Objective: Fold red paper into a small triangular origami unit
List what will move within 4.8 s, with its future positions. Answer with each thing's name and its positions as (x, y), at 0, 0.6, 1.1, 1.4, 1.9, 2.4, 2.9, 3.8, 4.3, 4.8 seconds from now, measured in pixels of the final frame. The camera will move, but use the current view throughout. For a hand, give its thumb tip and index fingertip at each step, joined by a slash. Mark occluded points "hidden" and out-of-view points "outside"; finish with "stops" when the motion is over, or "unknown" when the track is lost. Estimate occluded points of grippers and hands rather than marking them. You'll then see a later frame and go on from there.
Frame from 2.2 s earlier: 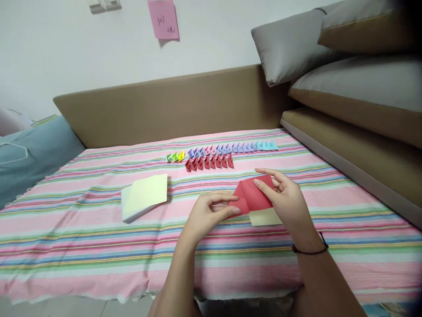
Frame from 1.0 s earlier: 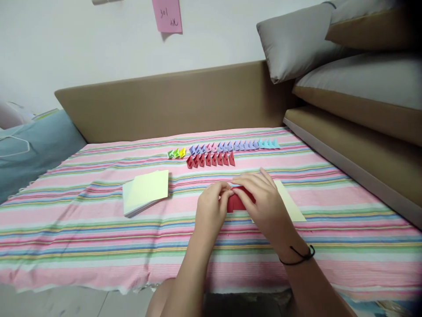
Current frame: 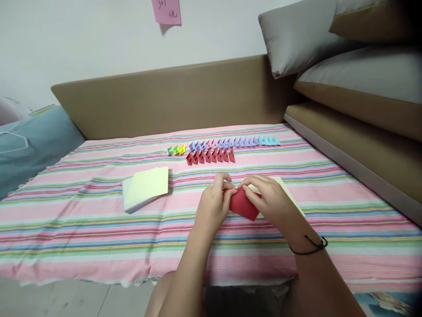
red origami paper: (245, 203) (240, 197) (245, 193) (246, 189) (237, 189) (240, 174) (222, 170) (229, 177) (231, 178) (231, 181)
left hand: (231, 190)/(232, 183) (232, 189)/(239, 191) (209, 178)/(212, 180) (217, 175)/(219, 174) (226, 179)/(215, 171) (238, 181)/(236, 176) (226, 177)/(219, 171) (238, 186)/(241, 191) (241, 189)/(244, 190) (242, 193)/(242, 195)
right hand: (247, 185)/(242, 190) (243, 185)/(241, 191) (255, 176)/(253, 181) (258, 173)/(255, 176) (246, 187)/(242, 183) (236, 187)/(231, 182) (236, 184)/(238, 182) (236, 188)/(235, 185) (240, 183)/(245, 190) (260, 176)/(260, 176)

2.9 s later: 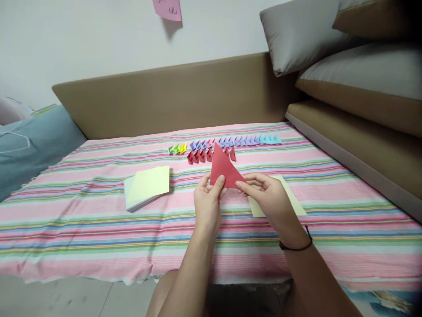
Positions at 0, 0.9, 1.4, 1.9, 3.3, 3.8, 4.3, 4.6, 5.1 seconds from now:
red origami paper: (223, 169) (230, 176) (233, 177) (232, 180) (223, 178) (236, 169) (235, 170) (235, 171) (229, 175)
left hand: (227, 176)/(220, 170) (239, 185)/(242, 190) (243, 188)/(245, 189) (243, 192)/(244, 194) (238, 187)/(238, 189) stops
right hand: (237, 182)/(239, 181) (237, 187)/(237, 184) (242, 182)/(246, 189) (262, 174)/(261, 174) (238, 180)/(240, 188) (250, 172)/(254, 182) (247, 173)/(250, 182) (248, 174)/(250, 182) (242, 179)/(245, 186)

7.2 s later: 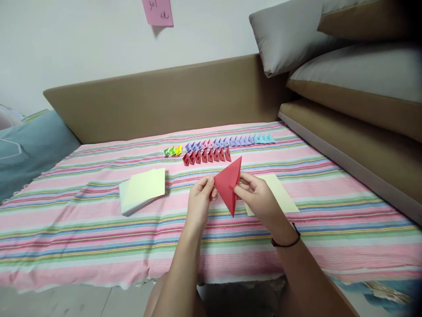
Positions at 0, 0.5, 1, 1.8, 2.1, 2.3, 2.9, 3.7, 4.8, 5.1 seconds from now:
red origami paper: (229, 184) (232, 185) (233, 189) (233, 194) (235, 203) (240, 195) (236, 188) (229, 197) (237, 194) (240, 191)
left hand: (218, 177)/(219, 184) (239, 188)/(229, 173) (222, 185)/(228, 175) (235, 192)/(231, 185) (233, 187)/(232, 190) (230, 184)/(228, 188) (245, 194)/(242, 192) (228, 185)/(226, 187) (234, 193)/(231, 178) (236, 190)/(231, 177)
right hand: (229, 185)/(224, 176) (236, 184)/(231, 182) (244, 187)/(234, 174) (235, 181)/(234, 177) (234, 183)/(234, 186) (241, 176)/(240, 179) (244, 173)/(242, 174) (238, 191)/(237, 194) (243, 184)/(243, 189) (244, 177)/(245, 180)

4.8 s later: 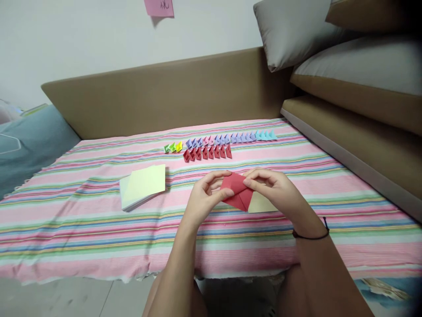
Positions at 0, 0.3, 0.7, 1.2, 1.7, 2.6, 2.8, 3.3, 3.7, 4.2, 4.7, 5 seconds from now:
red origami paper: (237, 191) (241, 188) (242, 186) (239, 189) (238, 191) (230, 188) (231, 188) (232, 187) (234, 185) (230, 187) (231, 190) (231, 191)
left hand: (235, 189)/(232, 174) (237, 186)/(232, 173) (235, 180)/(232, 168) (231, 177)/(230, 172) (230, 176)/(230, 174) (220, 174)/(221, 174) (220, 174)/(220, 175) (221, 174)/(221, 174) (219, 175)/(219, 174) (219, 173)/(219, 176) (223, 176)/(222, 177) (223, 176)/(223, 177)
right hand: (244, 181)/(244, 185) (246, 174)/(246, 177) (243, 174)/(244, 176) (240, 174)/(243, 176) (239, 175)/(241, 177) (228, 184)/(230, 179) (228, 183)/(230, 178) (228, 182)/(230, 175) (230, 183)/(236, 168) (226, 184)/(229, 174) (230, 182)/(232, 174) (235, 179)/(237, 170)

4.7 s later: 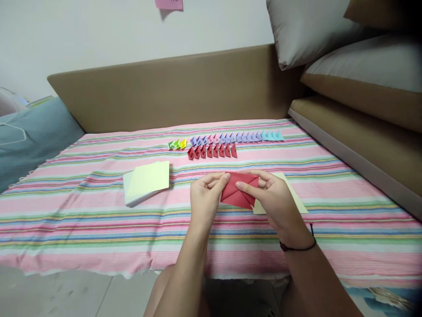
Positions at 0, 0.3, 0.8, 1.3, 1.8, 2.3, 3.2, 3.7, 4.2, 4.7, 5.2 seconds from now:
red origami paper: (239, 189) (239, 190) (236, 191) (231, 183) (232, 177) (229, 177) (220, 174) (229, 170) (240, 177) (238, 184) (243, 183)
left hand: (231, 174)/(230, 175) (231, 175)/(230, 176) (231, 175)/(230, 176) (221, 171)/(219, 171) (217, 171)/(216, 171) (216, 170)/(216, 170) (204, 167)/(204, 168) (214, 168)/(213, 168) (238, 183)/(232, 174) (239, 187)/(229, 178) (232, 181)/(224, 170)
right hand: (239, 182)/(240, 173) (244, 179)/(245, 169) (251, 174)/(247, 169) (238, 178)/(236, 168) (226, 180)/(222, 173) (224, 181)/(221, 178) (208, 194)/(208, 193) (227, 179)/(225, 175) (246, 180)/(242, 178) (244, 188)/(241, 189) (249, 187)/(247, 186)

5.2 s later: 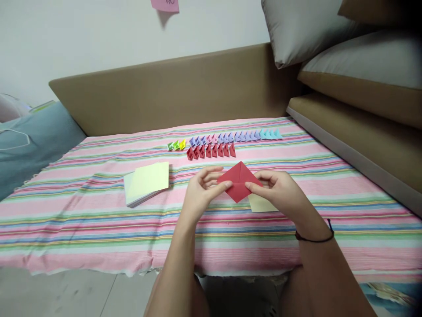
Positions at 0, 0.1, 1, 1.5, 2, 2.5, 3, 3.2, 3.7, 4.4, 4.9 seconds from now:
red origami paper: (239, 181) (237, 181) (230, 181) (234, 178) (238, 181) (240, 183) (242, 181) (241, 183) (244, 186) (242, 191) (242, 192)
left hand: (228, 180)/(221, 170) (236, 183)/(228, 174) (230, 180)/(223, 176) (227, 179)/(224, 176) (230, 189)/(231, 175) (230, 191)/(233, 177) (228, 185)/(234, 181) (235, 192)/(235, 183) (237, 183)/(231, 170) (236, 178)/(232, 175) (235, 179)/(233, 177)
right hand: (245, 185)/(243, 184) (243, 185)/(240, 185) (249, 182)/(245, 178) (245, 183)/(245, 179) (253, 187)/(250, 176) (256, 190)/(253, 179) (254, 189)/(250, 181) (254, 180)/(252, 184) (250, 177)/(251, 179) (245, 177)/(248, 175) (244, 178)/(248, 172)

